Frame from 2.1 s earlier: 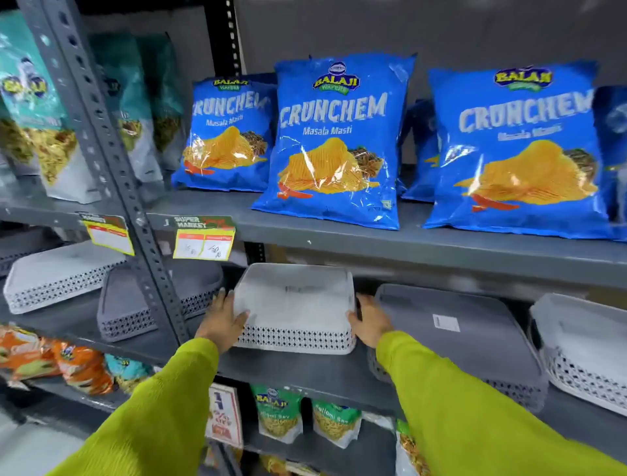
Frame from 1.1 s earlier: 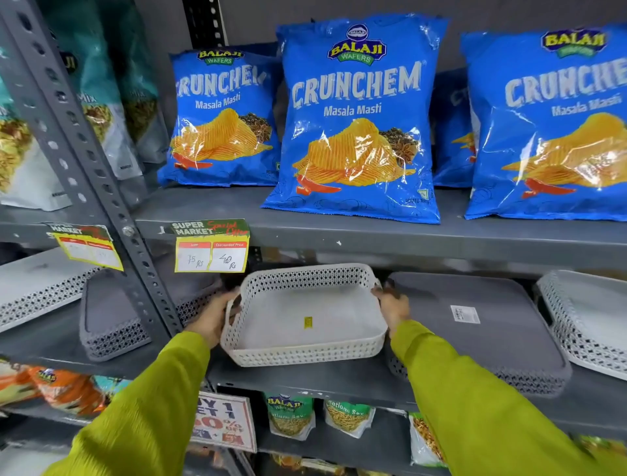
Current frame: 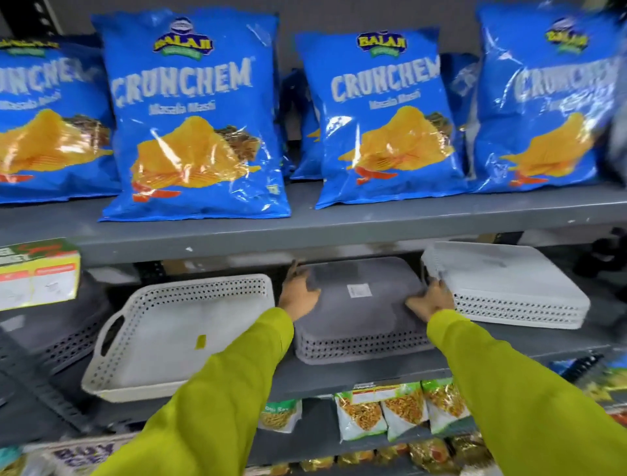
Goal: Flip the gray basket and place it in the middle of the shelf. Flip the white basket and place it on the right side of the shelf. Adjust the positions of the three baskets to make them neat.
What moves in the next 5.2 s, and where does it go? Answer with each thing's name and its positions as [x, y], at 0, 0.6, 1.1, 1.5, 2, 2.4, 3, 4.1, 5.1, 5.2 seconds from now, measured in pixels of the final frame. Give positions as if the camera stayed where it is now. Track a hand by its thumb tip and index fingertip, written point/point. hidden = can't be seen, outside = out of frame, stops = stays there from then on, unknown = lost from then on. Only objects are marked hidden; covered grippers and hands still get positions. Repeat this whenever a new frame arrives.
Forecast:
gray plastic basket: [361, 308] [357, 278] [360, 310] [369, 312] [369, 312] [369, 312] [369, 312] [365, 315] [358, 294] [358, 294]
white plastic basket: [505, 283] [505, 283] [505, 283] [505, 283] [509, 282] [504, 284] [515, 289] [505, 296] [491, 282] [491, 282]
left hand: [316, 288]/[315, 269] [262, 247]/[278, 256] [312, 314]/[284, 299] [363, 277]/[335, 267] [474, 278]/[461, 278] [465, 298]/[443, 280] [459, 275]/[441, 275] [309, 351]/[282, 343] [292, 311]/[279, 316] [293, 315]/[278, 316]
right hand: [405, 303]/[426, 287] [433, 241]/[418, 247] [427, 312]/[417, 310] [459, 275]/[460, 276] [549, 278]/[575, 295] [545, 308]/[546, 304] [567, 285]/[561, 292] [429, 325]/[432, 308] [416, 294]/[424, 293] [415, 299]/[423, 290]

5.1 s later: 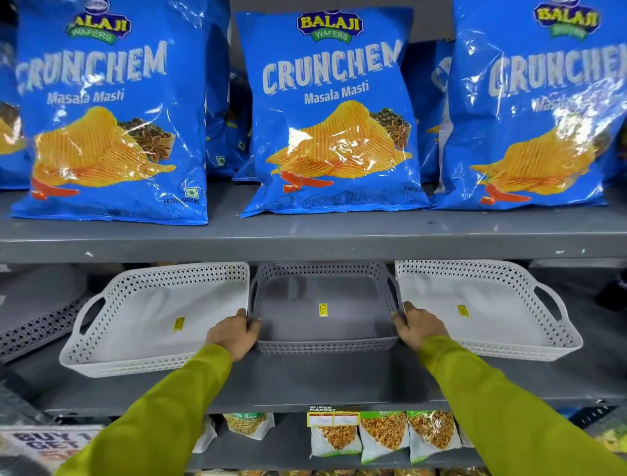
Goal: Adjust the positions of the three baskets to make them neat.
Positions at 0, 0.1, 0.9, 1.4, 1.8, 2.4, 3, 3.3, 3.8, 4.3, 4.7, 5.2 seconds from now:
white plastic basket: [160, 319] [160, 319] [162, 320] [156, 329] [155, 332] [151, 333] [148, 337] [148, 339] [146, 342] [142, 347] stops
gray plastic basket: [323, 308] [323, 308] [324, 314] [323, 330] [322, 335] [323, 338] [323, 341] stops
white plastic basket: [482, 308] [482, 308] [482, 310] [492, 326] [494, 330] stops
left hand: [256, 319]/[243, 322] [256, 323]/[243, 322] [252, 335]/[242, 324] [247, 352]/[237, 336] [246, 359]/[235, 340] [245, 360]/[236, 343] [244, 363]/[234, 344] [244, 364]/[233, 344] [243, 365]/[233, 349] [244, 369]/[233, 352] stops
right hand: [395, 313]/[406, 312] [393, 319]/[406, 308] [400, 330]/[409, 313] [406, 350]/[414, 328] [407, 355]/[415, 336] [408, 358]/[417, 339] [407, 362]/[417, 343] [408, 362]/[417, 342] [407, 361]/[417, 345] [409, 363]/[417, 344] [410, 360]/[417, 335] [412, 358]/[420, 332]

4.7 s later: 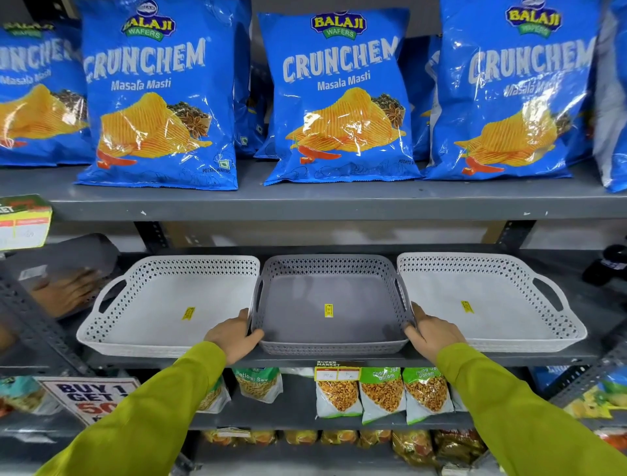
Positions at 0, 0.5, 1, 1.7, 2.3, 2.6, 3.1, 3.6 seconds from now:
left hand: [262, 327]/[247, 313] [263, 327]/[248, 316] [263, 327]/[247, 315] [264, 324]/[249, 317] [253, 318]/[244, 317] stops

